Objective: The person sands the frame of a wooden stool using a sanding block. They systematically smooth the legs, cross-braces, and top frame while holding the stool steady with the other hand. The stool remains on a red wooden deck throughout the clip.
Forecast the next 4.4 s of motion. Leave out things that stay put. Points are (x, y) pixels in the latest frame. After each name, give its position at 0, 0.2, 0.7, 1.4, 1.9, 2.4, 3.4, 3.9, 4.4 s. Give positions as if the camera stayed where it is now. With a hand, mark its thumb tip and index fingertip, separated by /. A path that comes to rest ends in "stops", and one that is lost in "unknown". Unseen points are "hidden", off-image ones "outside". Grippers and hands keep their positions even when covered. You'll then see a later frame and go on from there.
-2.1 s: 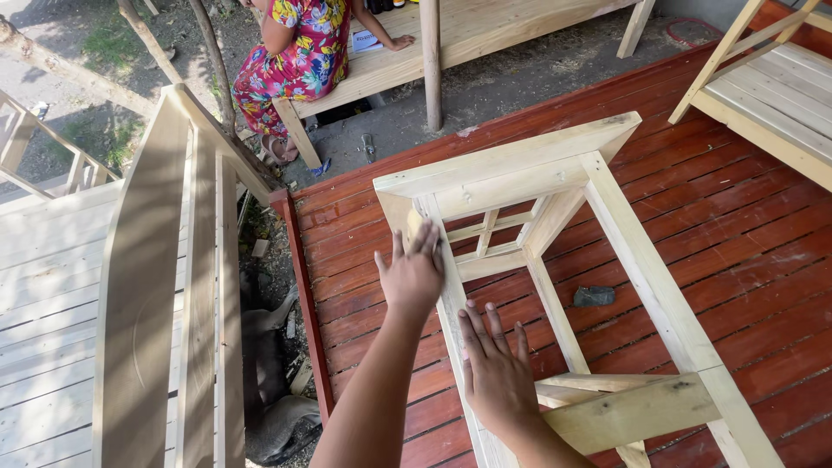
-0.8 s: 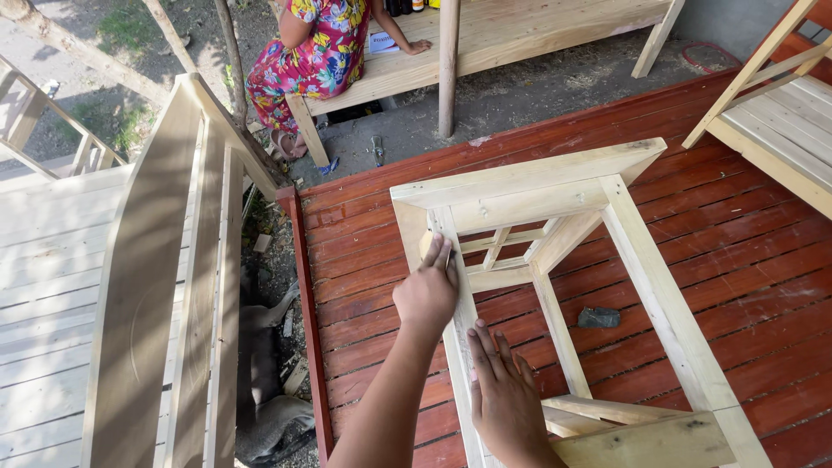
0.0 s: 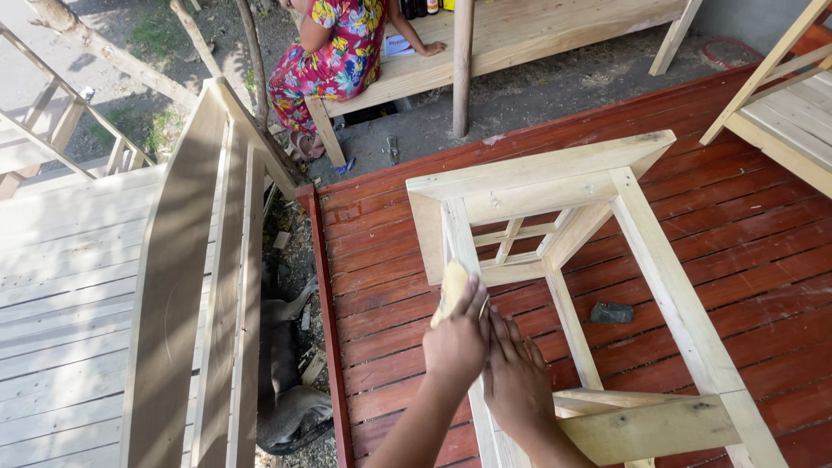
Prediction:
tan sandpaper sheet: (451, 289) (453, 263) (446, 277) (482, 422) outside outside outside outside outside
left hand: (486, 313)/(483, 281) (476, 286)/(476, 267) (463, 311)/(468, 283) outside/(520, 417) outside outside outside outside outside
right hand: (488, 356)/(490, 317) (493, 365)/(496, 321) (494, 390)/(502, 341) outside outside outside outside outside outside

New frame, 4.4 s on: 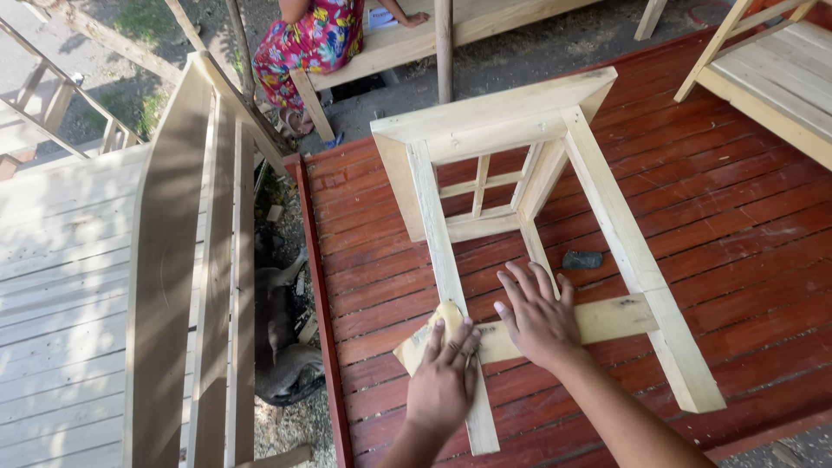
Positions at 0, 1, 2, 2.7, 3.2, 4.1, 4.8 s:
tan sandpaper sheet: (429, 338) (586, 397) outside outside outside outside outside
left hand: (475, 366)/(478, 336) (623, 427)/(615, 396) outside outside outside outside outside
right hand: (499, 308)/(506, 276) (625, 325)/(622, 292) (727, 467)/(688, 389) outside/(703, 395) (746, 465)/(700, 385) (736, 464)/(692, 386) (723, 463)/(683, 385)

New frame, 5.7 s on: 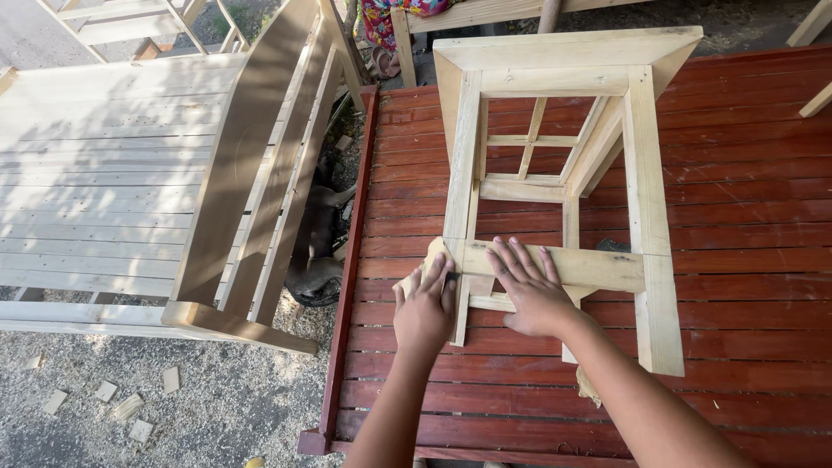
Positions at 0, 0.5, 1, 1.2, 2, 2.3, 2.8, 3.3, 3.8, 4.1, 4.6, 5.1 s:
tan sandpaper sheet: (430, 264) (437, 271) (435, 271) (428, 339) (375, 287) (420, 351) (425, 343) (439, 279) (418, 236) (412, 112) (394, 117) (364, 176)
left hand: (458, 273)/(456, 250) (449, 307)/(452, 283) (438, 296)/(442, 274) (433, 345)/(436, 315) (425, 250)/(417, 216) (462, 362)/(459, 321) (472, 352)/(467, 311) (460, 300)/(465, 279) (428, 261)/(436, 239) (420, 132)/(426, 113) (397, 137)/(409, 119) (381, 210)/(395, 179)
right hand: (514, 320)/(491, 250) (511, 328)/(489, 254) (509, 333)/(485, 255) (508, 334)/(485, 255) (503, 347)/(476, 267) (517, 336)/(492, 257) (519, 336)/(495, 259) (499, 299)/(487, 250) (462, 187)/(477, 177) (442, 171)/(462, 150) (421, 164)/(442, 141) (420, 161)/(436, 136)

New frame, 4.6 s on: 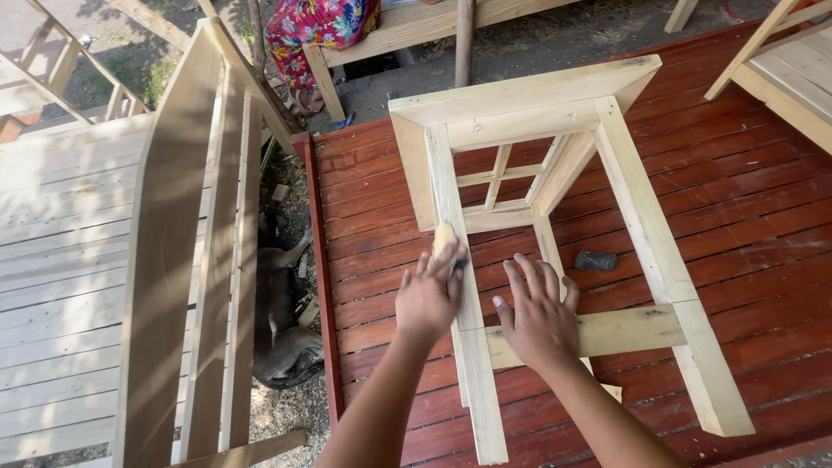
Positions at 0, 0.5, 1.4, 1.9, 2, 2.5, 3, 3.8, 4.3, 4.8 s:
tan sandpaper sheet: (446, 244) (431, 331) (682, 351) (727, 348) (701, 345) (702, 334) (693, 327) (720, 313) (749, 320) (738, 317)
left hand: (459, 271)/(463, 242) (469, 374)/(476, 331) (748, 366)/(728, 327) (803, 352)/(776, 317) (768, 354)/(755, 317) (759, 343)/(745, 315) (754, 345)/(739, 317) (784, 318)/(760, 319) (795, 335)/(781, 302) (785, 331)/(769, 308)
right hand: (496, 299)/(512, 264) (498, 298)/(510, 263) (763, 329)/(762, 289) (824, 323)/(826, 284) (821, 324)/(828, 284) outside/(828, 288) outside outside stops

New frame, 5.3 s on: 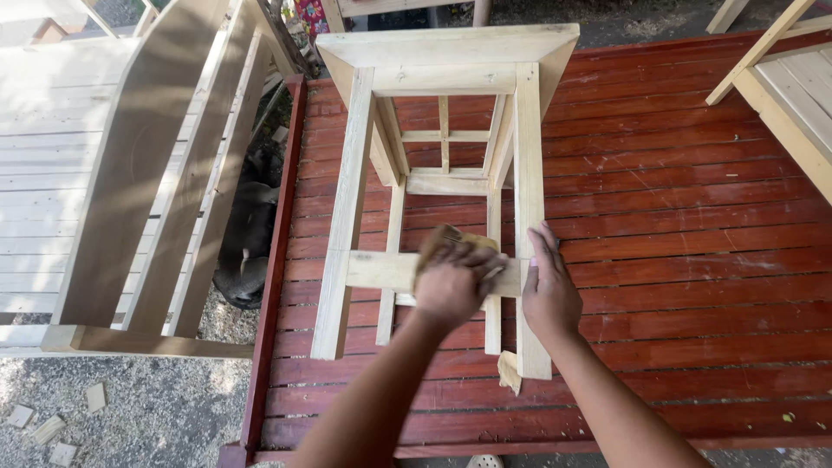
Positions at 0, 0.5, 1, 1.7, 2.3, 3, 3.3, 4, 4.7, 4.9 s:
tan sandpaper sheet: (456, 256) (428, 251) (397, 256) (473, 270) (480, 274) (482, 270) (485, 264) (466, 265) (492, 287) (490, 289)
left hand: (493, 278)/(500, 260) (480, 277)/(478, 262) (431, 280)/(441, 264) (522, 278)/(520, 252) (531, 280)/(533, 250) (527, 287)/(529, 251) (531, 294)/(535, 256) (493, 301)/(503, 267) (538, 312)/(540, 281) (536, 299)/(537, 282)
right hand: (535, 261)/(532, 227) (534, 267)/(533, 233) (532, 265)/(529, 234) (543, 258)/(536, 231) (551, 251)/(543, 224) (552, 250)/(543, 225) (554, 251)/(543, 227) (557, 251)/(545, 225) (568, 251)/(555, 224) (568, 249)/(555, 224)

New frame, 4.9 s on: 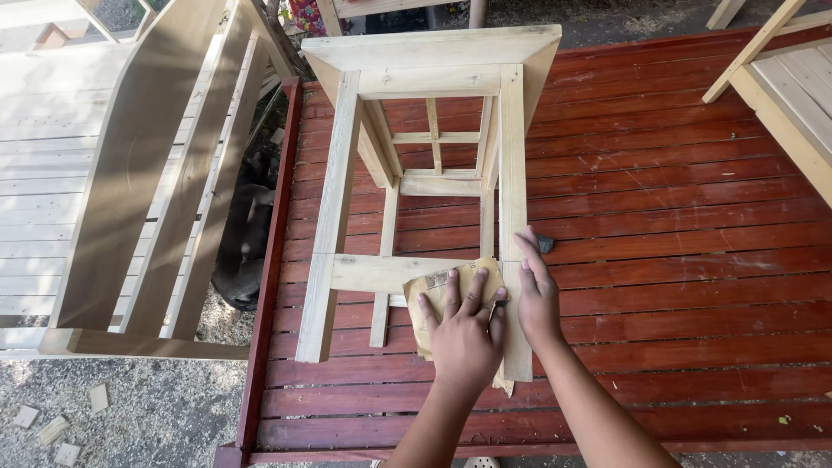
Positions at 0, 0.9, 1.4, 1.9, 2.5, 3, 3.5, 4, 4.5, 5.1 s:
tan sandpaper sheet: (451, 300) (461, 253) (411, 272) (328, 279) (331, 289) (331, 295) (275, 298) hidden hidden hidden
left hand: (493, 310)/(496, 293) (511, 277)/(509, 241) (440, 300)/(449, 259) (372, 287)/(368, 258) (380, 284)/(377, 257) (382, 293)/(364, 258) (329, 294)/(319, 260) (226, 272)/(225, 259) (252, 322)/(246, 288) (265, 263)/(266, 250)
right hand: (526, 262)/(514, 237) (528, 260)/(519, 235) (521, 259)/(511, 234) (517, 267)/(509, 237) (498, 265)/(504, 236) (497, 271)/(502, 239) (435, 296)/(443, 257) (415, 306)/(431, 261) (403, 299)/(421, 256) (402, 300)/(420, 258)

